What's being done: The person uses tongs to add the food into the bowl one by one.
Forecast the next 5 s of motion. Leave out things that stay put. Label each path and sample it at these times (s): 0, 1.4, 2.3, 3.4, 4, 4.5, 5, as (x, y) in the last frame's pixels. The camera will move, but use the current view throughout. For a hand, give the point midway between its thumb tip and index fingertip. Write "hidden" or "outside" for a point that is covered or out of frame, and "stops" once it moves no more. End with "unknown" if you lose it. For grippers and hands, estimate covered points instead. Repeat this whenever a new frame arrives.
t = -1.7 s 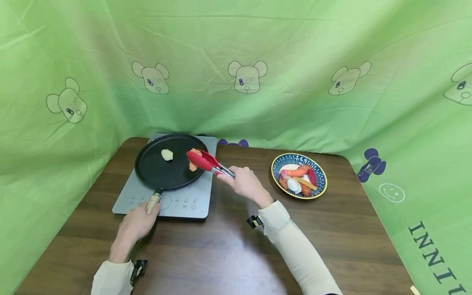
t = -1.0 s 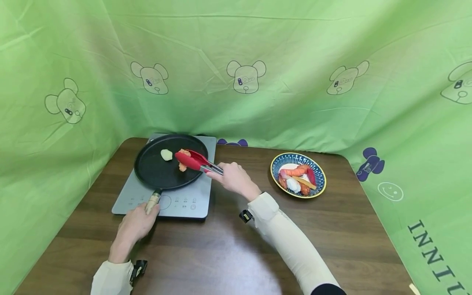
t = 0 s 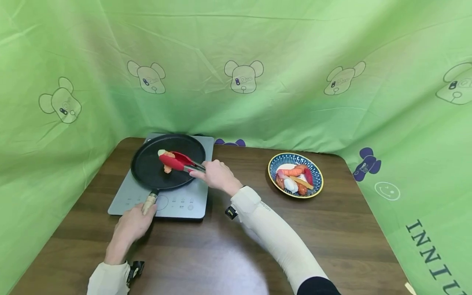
red-tipped metal tongs: (184, 164) (174, 160) (172, 156) (219, 155) (267, 171) (295, 178) (308, 184)
orange fried chicken drumstick: (168, 162) (158, 158) (155, 161) stops
right hand: (201, 175) (188, 169) (187, 165) (235, 166) (282, 184) (310, 188) (322, 193)

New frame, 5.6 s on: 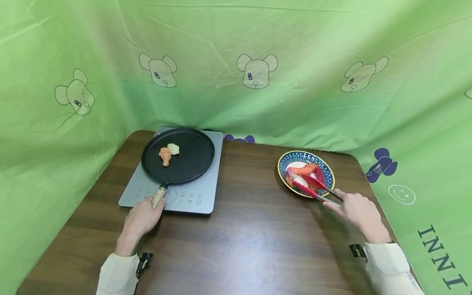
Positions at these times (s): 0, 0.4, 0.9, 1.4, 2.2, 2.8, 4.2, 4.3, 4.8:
red-tipped metal tongs: (320, 189) (319, 189) (319, 189) (323, 188) (328, 182) (324, 179) (288, 168) (284, 167) (263, 163)
pink-tailed shrimp sushi: (299, 180) (299, 180) (299, 179) (301, 176) (308, 165) (303, 161) (263, 153) (259, 152) (238, 149)
right hand: (334, 198) (333, 197) (333, 197) (338, 197) (345, 192) (340, 188) (301, 178) (297, 178) (276, 173)

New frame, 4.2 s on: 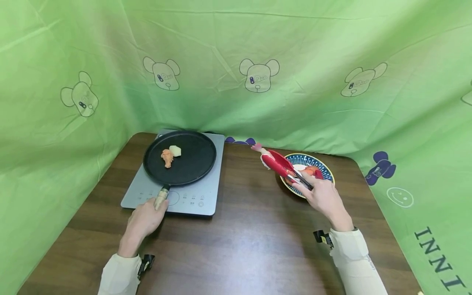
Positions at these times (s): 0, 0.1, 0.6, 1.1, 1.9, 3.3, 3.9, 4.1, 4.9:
red-tipped metal tongs: (289, 170) (285, 170) (265, 165) (243, 164) (224, 164) (215, 159) (213, 154) (211, 154) (209, 151)
pink-tailed shrimp sushi: (265, 156) (261, 154) (241, 151) (216, 149) (197, 153) (192, 151) (192, 148) stops
right hand: (302, 181) (298, 180) (278, 176) (256, 171) (236, 173) (226, 166) (223, 158) (222, 157) (219, 155)

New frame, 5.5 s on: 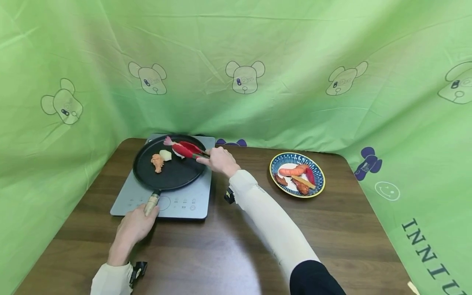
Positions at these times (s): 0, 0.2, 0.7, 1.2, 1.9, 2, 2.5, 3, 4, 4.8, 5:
red-tipped metal tongs: (194, 152) (193, 152) (193, 152) (194, 148) (220, 148) (225, 149) (246, 151) (271, 157) (302, 181) stops
right hand: (205, 160) (203, 159) (202, 158) (205, 154) (232, 153) (236, 154) (258, 156) (288, 171) (318, 186) (316, 190) (316, 190)

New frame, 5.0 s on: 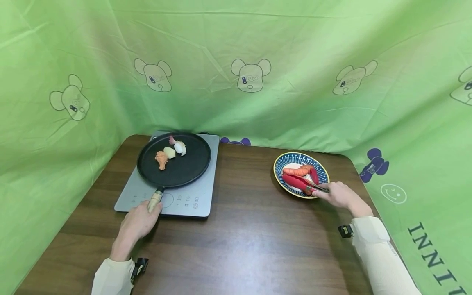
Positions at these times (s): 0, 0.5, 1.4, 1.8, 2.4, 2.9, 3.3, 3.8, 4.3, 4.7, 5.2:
red-tipped metal tongs: (307, 185) (311, 187) (315, 182) (310, 180) (299, 177) (291, 174) (280, 172) (269, 170) (255, 169) (243, 168) (232, 169)
small reddish-brown chicken wing: (285, 179) (289, 178) (294, 168) (290, 164) (278, 163) (269, 160) (257, 158) (245, 156) (231, 157) (218, 157) (206, 158)
right hand: (321, 191) (326, 193) (330, 197) (325, 195) (314, 191) (306, 188) (294, 184) (285, 184) (271, 183) (259, 180) (248, 179)

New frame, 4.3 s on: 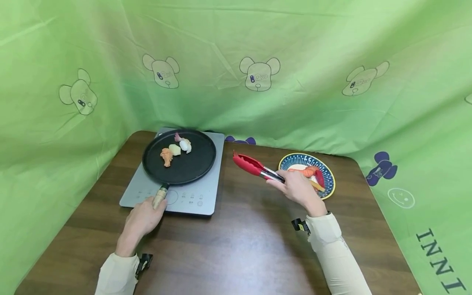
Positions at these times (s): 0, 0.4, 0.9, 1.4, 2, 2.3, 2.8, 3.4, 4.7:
red-tipped metal tongs: (261, 169) (249, 168) (238, 168) (230, 164) (222, 158) (217, 156) (215, 156) (211, 150) (209, 149)
small reddish-brown chicken wing: (237, 157) (224, 156) (212, 157) (206, 153) (201, 147) (197, 145) stops
right hand: (277, 184) (264, 180) (254, 179) (245, 176) (236, 170) (232, 168) (229, 166) (226, 162) (223, 161)

